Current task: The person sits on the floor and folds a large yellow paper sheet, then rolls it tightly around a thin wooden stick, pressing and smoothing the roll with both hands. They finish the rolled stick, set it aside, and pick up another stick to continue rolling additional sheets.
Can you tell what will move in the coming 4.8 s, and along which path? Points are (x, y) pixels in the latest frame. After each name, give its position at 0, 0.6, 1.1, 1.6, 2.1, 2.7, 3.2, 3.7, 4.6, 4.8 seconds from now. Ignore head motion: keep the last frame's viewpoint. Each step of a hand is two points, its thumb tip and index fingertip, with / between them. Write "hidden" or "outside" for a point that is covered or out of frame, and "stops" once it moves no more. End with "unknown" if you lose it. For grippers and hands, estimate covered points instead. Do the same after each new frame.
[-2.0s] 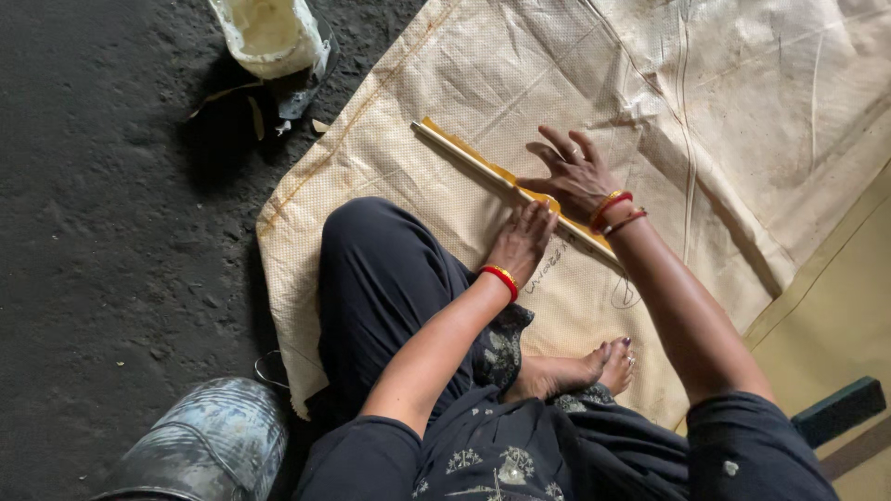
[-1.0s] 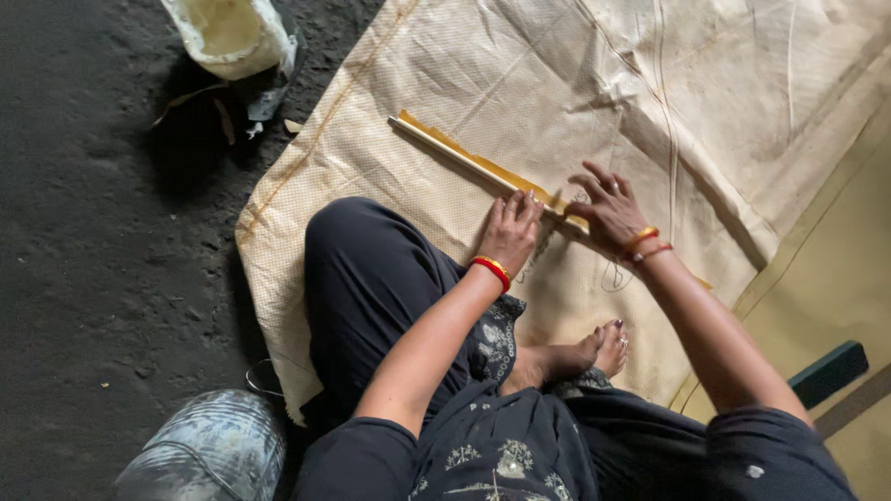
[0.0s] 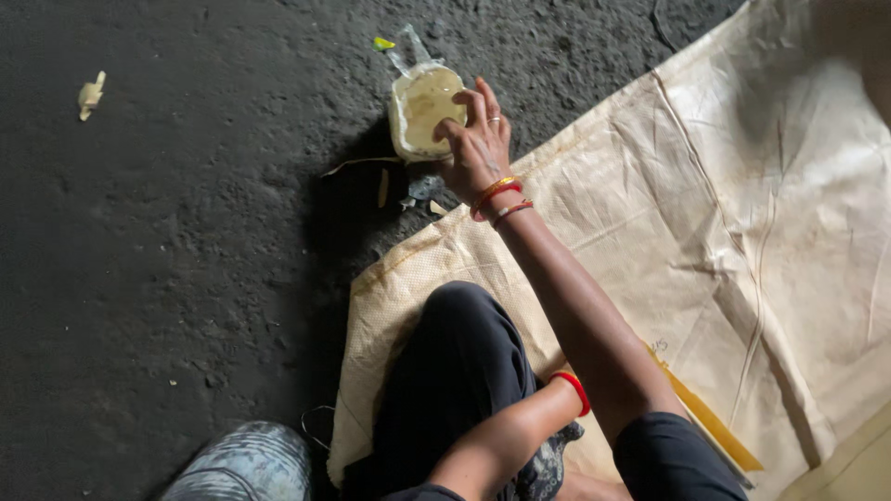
rolled yellow paper tube: (654, 373) (600, 331) (591, 327) (589, 325) (584, 322) (581, 317) (576, 313) (573, 308) stops
thin metal rod: (654, 383) (599, 332) (590, 330) (587, 328) (583, 324) (580, 320) (576, 315) (572, 311) stops
left hand: (624, 350)/(625, 333) (582, 341)/(601, 322) (563, 332)/(587, 315) (555, 330)/(581, 312) (550, 323)/(578, 308) (549, 319)/(576, 303) (543, 312)/(571, 300) (541, 308)/(566, 296) (538, 307)/(562, 293) (533, 305)/(559, 293)
right hand: (431, 161)/(432, 136) (643, 392)/(661, 359) (609, 366)/(636, 341) (620, 382)/(657, 370) (585, 363)/(627, 334) (623, 381)/(675, 355) (637, 396)/(674, 365) (631, 410)/(664, 380) (717, 451)/(741, 434) (674, 420)/(687, 410)

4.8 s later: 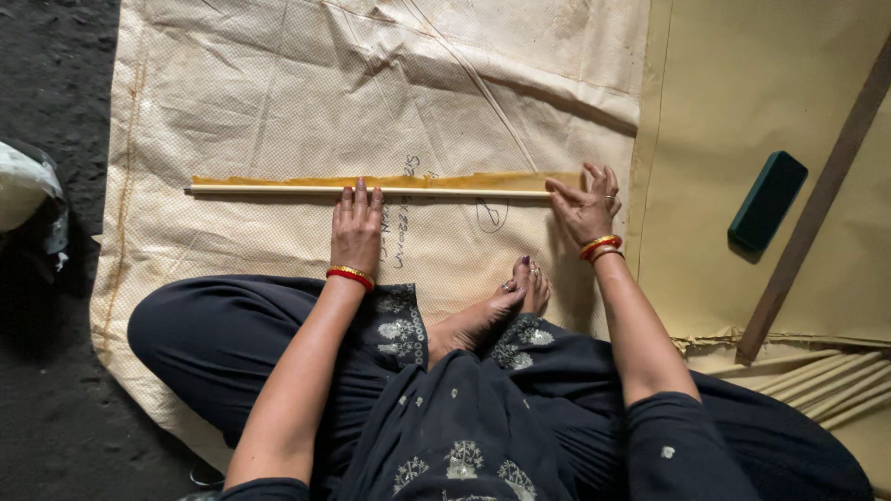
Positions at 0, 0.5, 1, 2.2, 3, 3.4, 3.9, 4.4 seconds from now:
rolled yellow paper tube: (390, 191) (388, 189) (390, 189) (415, 179) (414, 112) (402, 220) (390, 233) (412, 186)
thin metal rod: (394, 192) (392, 192) (394, 190) (421, 179) (420, 112) (408, 168) (395, 234) (418, 188)
left hand: (368, 216)/(377, 188) (362, 219)/(373, 189) (367, 216)/(376, 187) (351, 116)/(309, 81) (400, 126)/(385, 97) (387, 222)/(375, 214) (354, 217)/(322, 181) (376, 155)/(348, 123)
right hand: (551, 196)/(553, 178) (558, 198)/(583, 169) (561, 189)/(587, 173) (427, 143)/(468, 112) (415, 17)/outside (589, 205)/(607, 162) (534, 230)/(568, 203) (535, 171)/(576, 138)

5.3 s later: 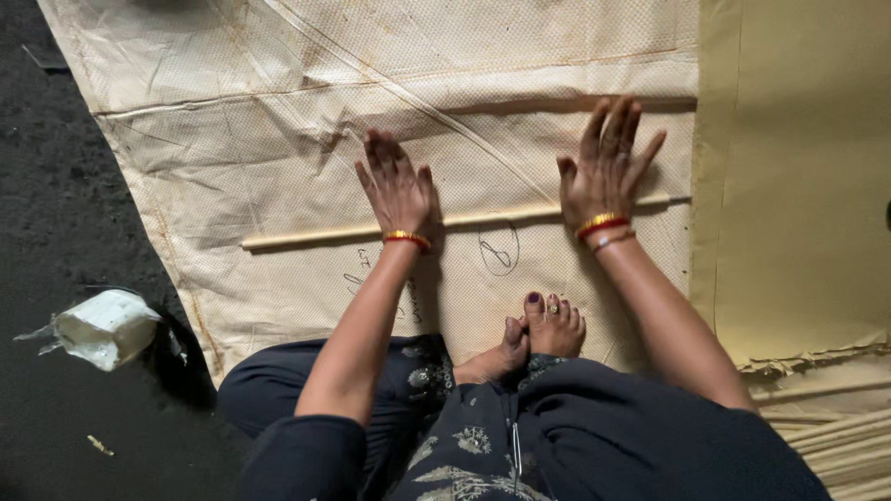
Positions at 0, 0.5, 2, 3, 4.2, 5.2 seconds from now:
rolled yellow paper tube: (457, 220) (461, 252) (459, 275) (460, 253) (466, 232) (468, 181)
thin metal rod: (465, 220) (467, 252) (467, 273) (467, 252) (475, 231) (475, 180)
left hand: (424, 161)/(382, 132) (457, 275)/(420, 238) (422, 272)/(388, 248) (345, 250)/(304, 233) (318, 262)/(271, 235) (343, 203)/(310, 194)
right hand: (559, 155)/(610, 106) (597, 254)/(648, 214) (593, 277)/(628, 233) (620, 245)/(663, 209) (620, 250)/(654, 204) (623, 163)/(669, 110)

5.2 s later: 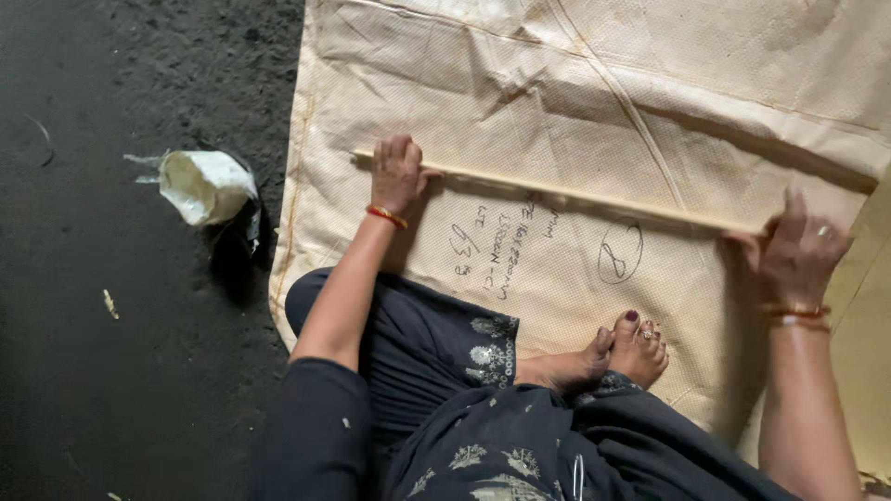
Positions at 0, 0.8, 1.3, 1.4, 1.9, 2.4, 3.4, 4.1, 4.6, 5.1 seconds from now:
rolled yellow paper tube: (571, 196) (561, 217) (531, 253) (526, 249) (547, 192) (524, 240) (533, 248) (567, 255) (563, 258) (561, 274)
thin metal rod: (578, 198) (570, 218) (537, 254) (531, 251) (554, 196) (532, 243) (543, 250) (576, 257) (573, 262) (568, 277)
left hand: (441, 173)/(415, 152) (470, 114)/(431, 75) (515, 270)/(499, 227) (540, 266)/(523, 225) (583, 125)/(562, 83) (469, 225)/(461, 220) (478, 237)/(456, 199) (509, 199)/(484, 156) (505, 237)/(482, 179) (435, 218)/(398, 181)
right hand: (723, 235)/(792, 201) (759, 187)/(838, 152) (694, 310)/(739, 278) (679, 311)/(720, 281) (720, 193)/(789, 151) (667, 314)/(713, 287) (647, 273)/(714, 235) (707, 245)/(769, 223) (653, 297)/(727, 272) (693, 302)/(757, 284)

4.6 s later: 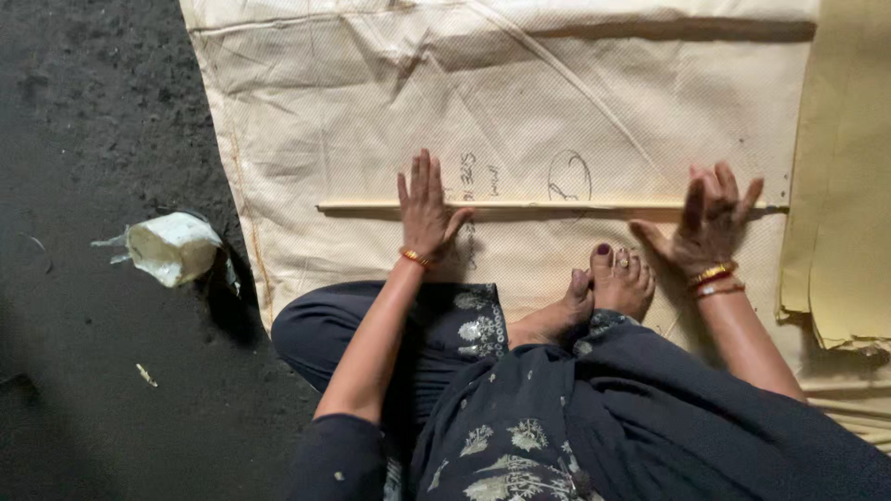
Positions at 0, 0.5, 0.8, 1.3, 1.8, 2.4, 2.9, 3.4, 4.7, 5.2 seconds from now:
rolled yellow paper tube: (536, 210) (539, 226) (535, 187) (561, 225) (535, 211) (516, 194) (498, 192) (505, 176) (531, 190) (589, 170)
thin metal rod: (547, 210) (547, 227) (545, 189) (569, 224) (542, 211) (522, 193) (503, 194) (511, 177) (538, 190) (704, 116)
left hand: (475, 206)/(433, 157) (405, 209)/(359, 185) (402, 127)/(357, 97) (401, 223)/(381, 207) (378, 213)/(337, 192) (377, 188)/(327, 160) (517, 168)/(483, 134) (536, 150)/(501, 105) (517, 190)/(472, 150) (662, 153)/(635, 155)
right hand: (640, 221)/(705, 171) (681, 213)/(745, 173) (709, 105)/(782, 72) (683, 242)/(715, 209) (681, 194)/(726, 135) (644, 204)/(706, 137) (623, 192)/(676, 148) (628, 171)/(693, 114) (700, 187)/(774, 148) (703, 55)/(746, 26)

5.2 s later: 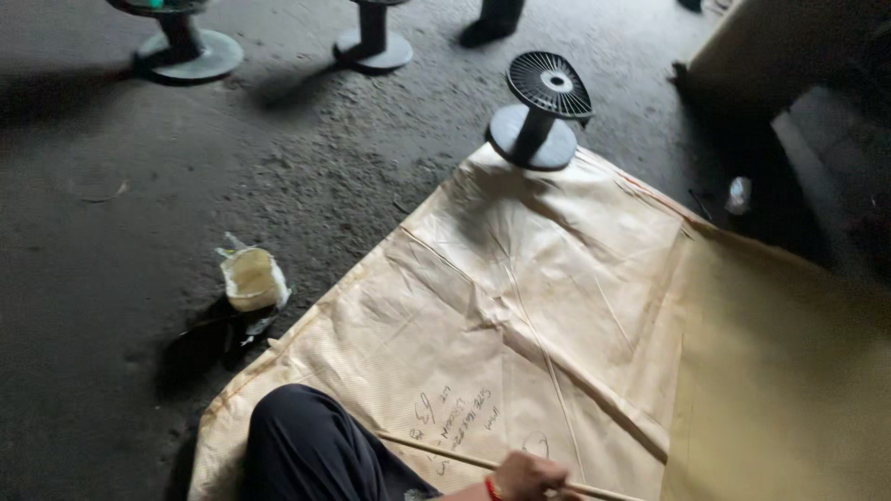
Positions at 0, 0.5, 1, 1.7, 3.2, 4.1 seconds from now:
rolled yellow paper tube: (522, 475) (624, 455) (588, 480) (282, 339) (445, 433) (651, 347)
thin metal rod: (611, 474) (781, 496) outside hidden (610, 390) (610, 390)
left hand: (574, 492)/(555, 484) (596, 468)/(583, 460) (538, 488)/(518, 477) (290, 347)/(277, 345) (469, 451)/(465, 444) (459, 475)/(470, 464)
right hand: (604, 449)/(622, 454) (665, 454)/(678, 456) outside outside outside/(579, 500) outside

